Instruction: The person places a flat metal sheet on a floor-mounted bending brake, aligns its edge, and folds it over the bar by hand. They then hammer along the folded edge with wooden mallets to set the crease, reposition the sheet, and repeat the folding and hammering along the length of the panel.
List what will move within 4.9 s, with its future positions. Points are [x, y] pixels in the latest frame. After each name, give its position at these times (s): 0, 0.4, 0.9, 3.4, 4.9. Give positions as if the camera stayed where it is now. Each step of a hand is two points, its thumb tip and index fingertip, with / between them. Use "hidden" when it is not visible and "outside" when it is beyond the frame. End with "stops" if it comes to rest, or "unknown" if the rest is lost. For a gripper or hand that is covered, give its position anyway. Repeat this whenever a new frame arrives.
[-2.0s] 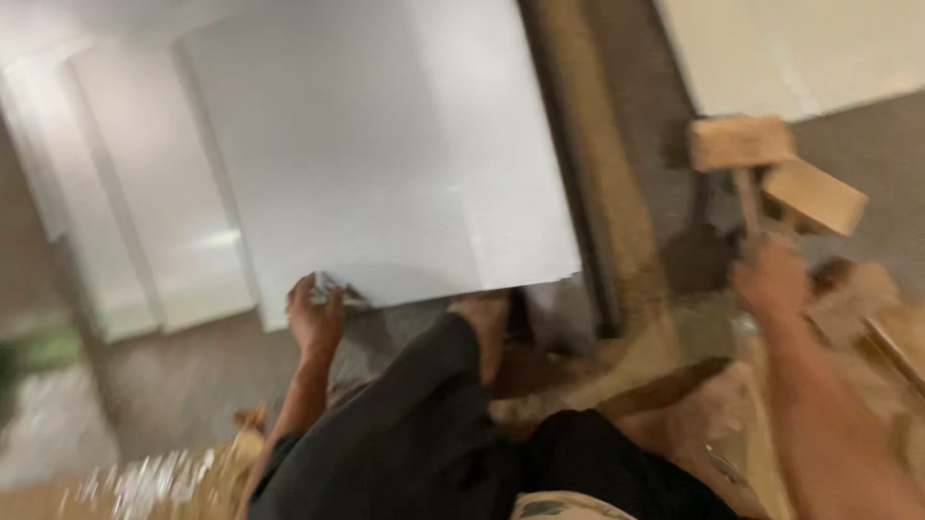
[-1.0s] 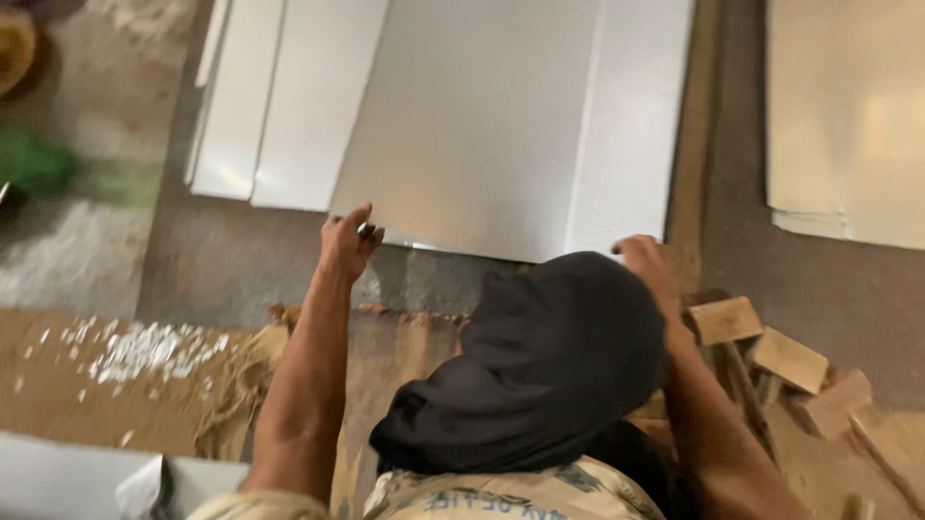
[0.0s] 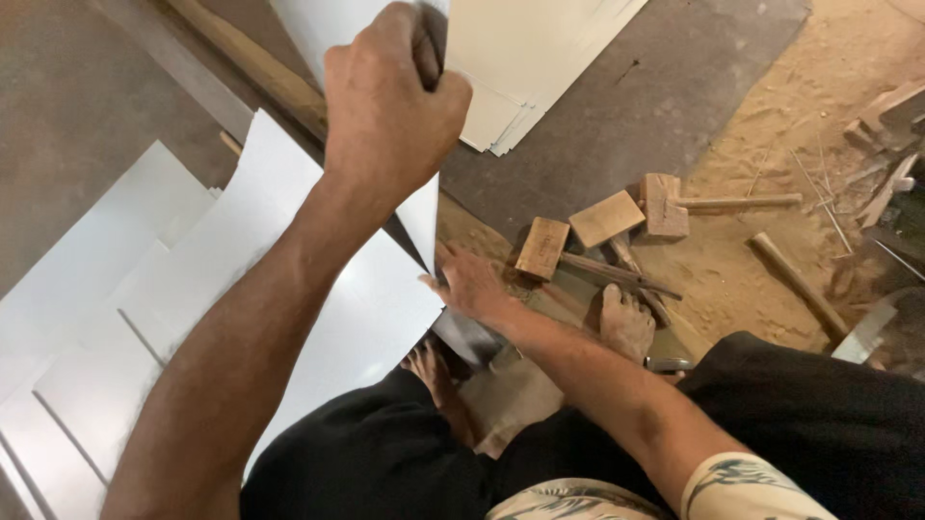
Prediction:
creased galvanized metal sheet: [369, 72] [475, 98] [475, 164] hidden hidden
light wooden mallet: [614, 234] [614, 234] [614, 234] [499, 206] [482, 181]
left hand: [438, 67]/[432, 68] [389, 147]/[409, 129] [386, 217]/[390, 193] unknown
right hand: [430, 276]/[437, 241] [507, 222]/[511, 226] [527, 246]/[529, 247] [495, 246]/[508, 262] [467, 218]/[481, 229]

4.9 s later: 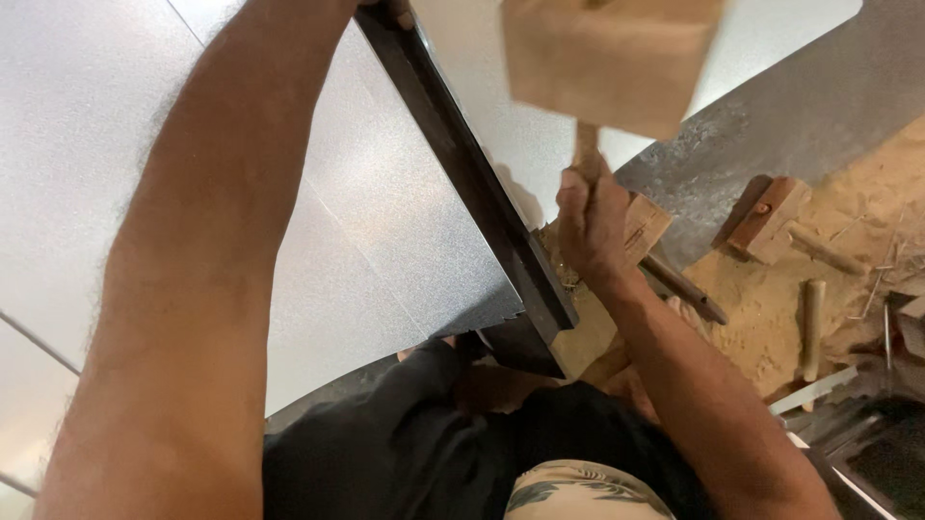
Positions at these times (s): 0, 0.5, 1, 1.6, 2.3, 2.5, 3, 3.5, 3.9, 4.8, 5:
creased galvanized metal sheet: hidden [645, 36] [723, 16] outside outside outside outside outside outside outside outside
light wooden mallet: [600, 94] [594, 133] [538, 43] [556, 30] [542, 84] [542, 74] outside outside outside outside [600, 26]
right hand: [565, 161]/[565, 173] [588, 208]/[578, 230] [536, 116]/[534, 124] [521, 149]/[539, 150] [502, 195]/[527, 191] [521, 173]/[539, 182] outside/[494, 0] outside outside [505, 62]/[522, 75] [557, 126]/[566, 153]

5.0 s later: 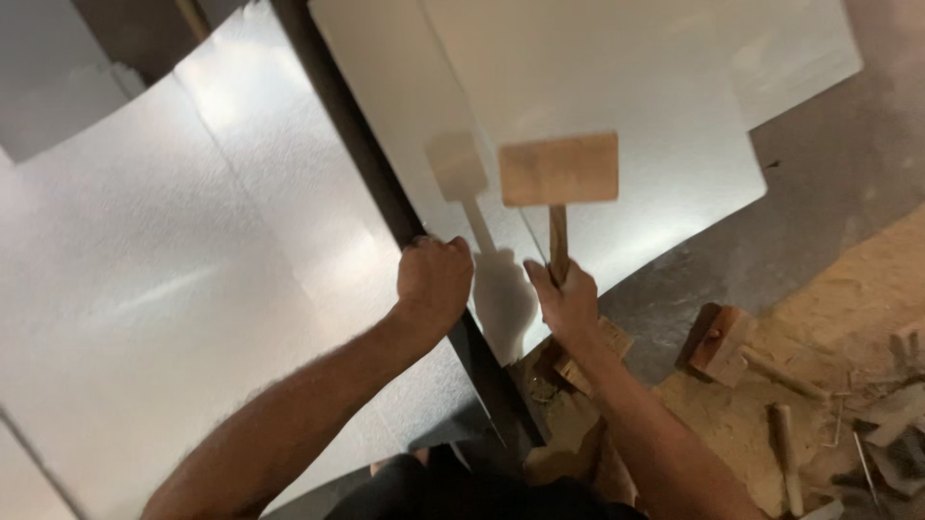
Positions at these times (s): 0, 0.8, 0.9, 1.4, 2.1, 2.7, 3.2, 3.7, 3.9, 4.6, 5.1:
creased galvanized metal sheet: [542, 123] [616, 47] [633, 20] [761, 73] stops
creased galvanized metal sheet: [202, 282] [202, 282] [202, 282] [202, 282] [107, 278] [653, 101] [568, 135] [538, 146] [537, 143] [575, 141] [579, 146]
light wooden mallet: [559, 195] [682, 201] [707, 167] [717, 280] [721, 288] [721, 288] [721, 288] [730, 295] [765, 287] [382, 56] [439, 70]
left hand: [450, 278]/[442, 264] [505, 240]/[495, 196] [493, 247]/[489, 209] [285, 422]/[297, 414] outside [436, 263]/[487, 197] [436, 255]/[444, 217] [451, 274]/[454, 233] [449, 274]/[455, 231] [454, 271]/[455, 234] [465, 251]/[467, 222]
right hand: [530, 263]/[539, 284] [603, 237]/[608, 239] [623, 203]/[630, 208] [690, 291]/[700, 296] [452, 393]/[439, 372] [520, 312]/[525, 316] [698, 320]/[741, 324] [700, 310]/[687, 324] [724, 311]/[736, 309] [420, 110]/[444, 131] [464, 122]/[465, 138]

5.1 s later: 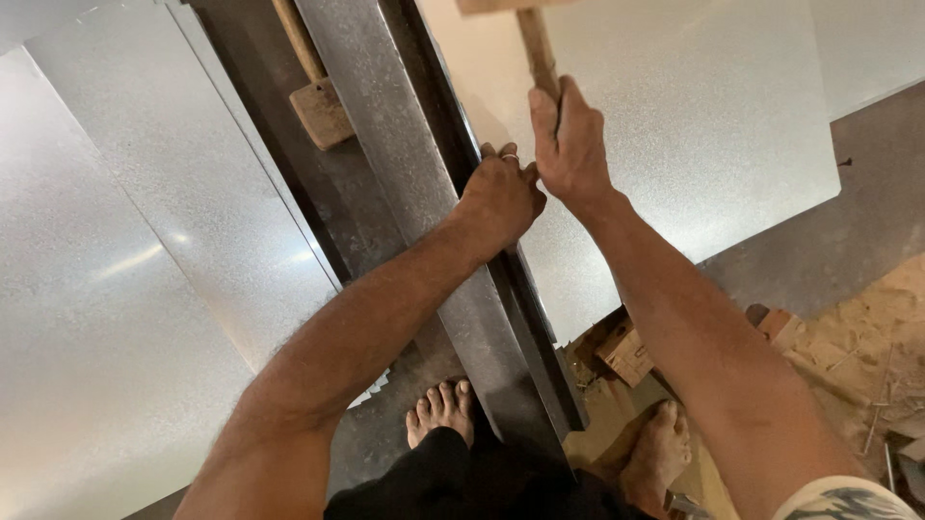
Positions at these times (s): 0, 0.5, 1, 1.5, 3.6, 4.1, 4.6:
creased galvanized metal sheet: [650, 123] [652, 132] [656, 134] [655, 163] hidden hidden [622, 233]
light wooden mallet: [529, 22] [549, 45] [509, 59] [567, 131] [618, 343] [605, 272] [548, 221]
left hand: [517, 227]/[522, 196] [504, 247]/[515, 198] [497, 251]/[509, 211] [532, 273]/[528, 262] unknown
right hand: [543, 85]/[536, 104] [552, 83]/[545, 107] [546, 132]/[553, 160] [567, 195]/[574, 206] [610, 388]/[599, 376] [598, 326]/[589, 338] [559, 281]/[558, 310]

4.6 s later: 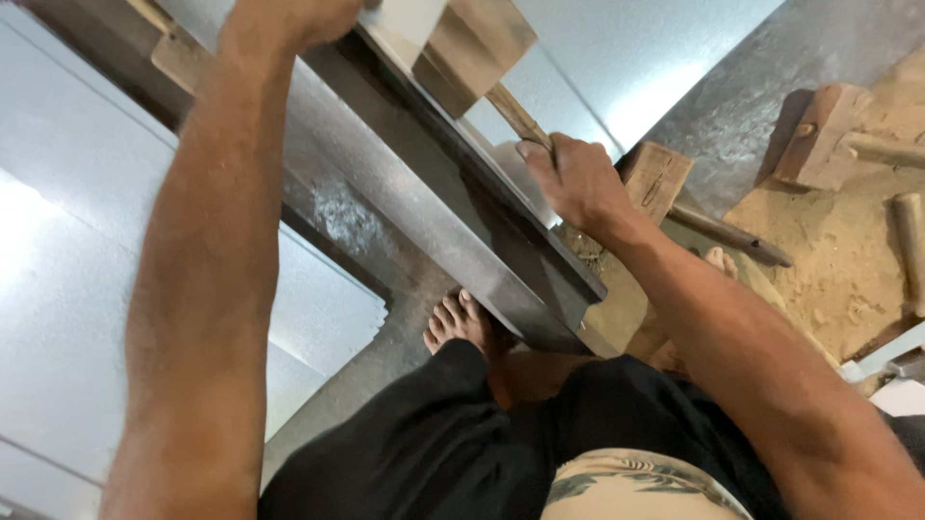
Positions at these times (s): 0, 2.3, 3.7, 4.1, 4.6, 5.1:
creased galvanized metal sheet: [593, 58] [534, 57] stops
small stack of galvanized metal sheets: [101, 260] [210, 440] [222, 447] [232, 446] [194, 467] [291, 321]
light wooden mallet: [488, 79] [743, 18] stops
left hand: [368, 7]/[359, 4] [374, 337]/[376, 314] [339, 369]/[350, 346] [330, 375]/[337, 352] [275, 434]/[319, 377] [363, 370]/[374, 368]
right hand: [530, 147]/[548, 181] [386, 274]/[369, 250] [367, 281]/[370, 272] [366, 278]/[367, 277] [277, 327]/[281, 319] [546, 154]/[570, 161]

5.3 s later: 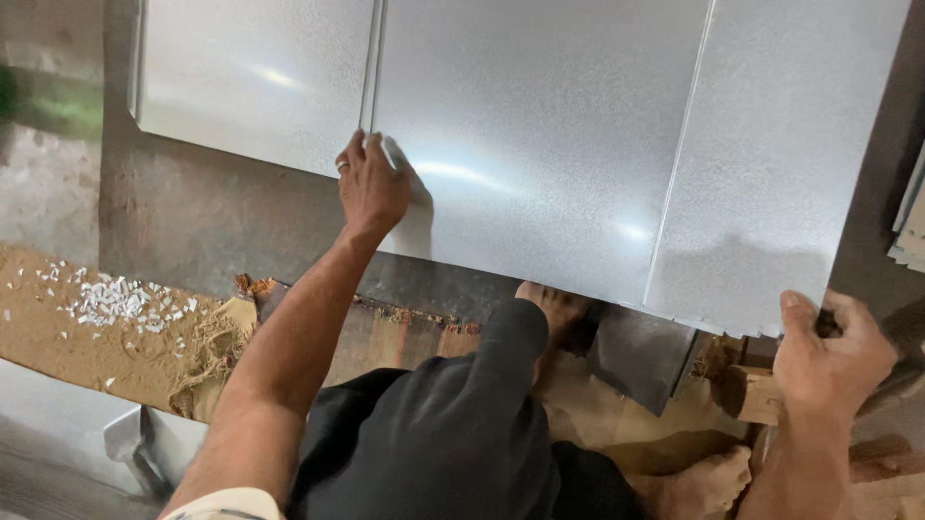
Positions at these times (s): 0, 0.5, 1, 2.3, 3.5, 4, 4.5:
small stack of galvanized metal sheets: [614, 144] [586, 104] [555, 97] [584, 71] hidden hidden [552, 171]
wooden mallet with dark handle: [759, 402] [759, 402] [759, 402] [759, 402] [722, 339] [810, 425] [778, 313]
left hand: [402, 167]/[386, 147] [388, 144]/[358, 129] [351, 138]/[350, 128] [664, 179]/[716, 150] unknown
right hand: [798, 302]/[809, 304] [794, 316]/[817, 301] [757, 334]/[775, 299] [685, 319]/[694, 311] [697, 439]/[684, 458] [733, 463]/[738, 463] [729, 417]/[745, 416]

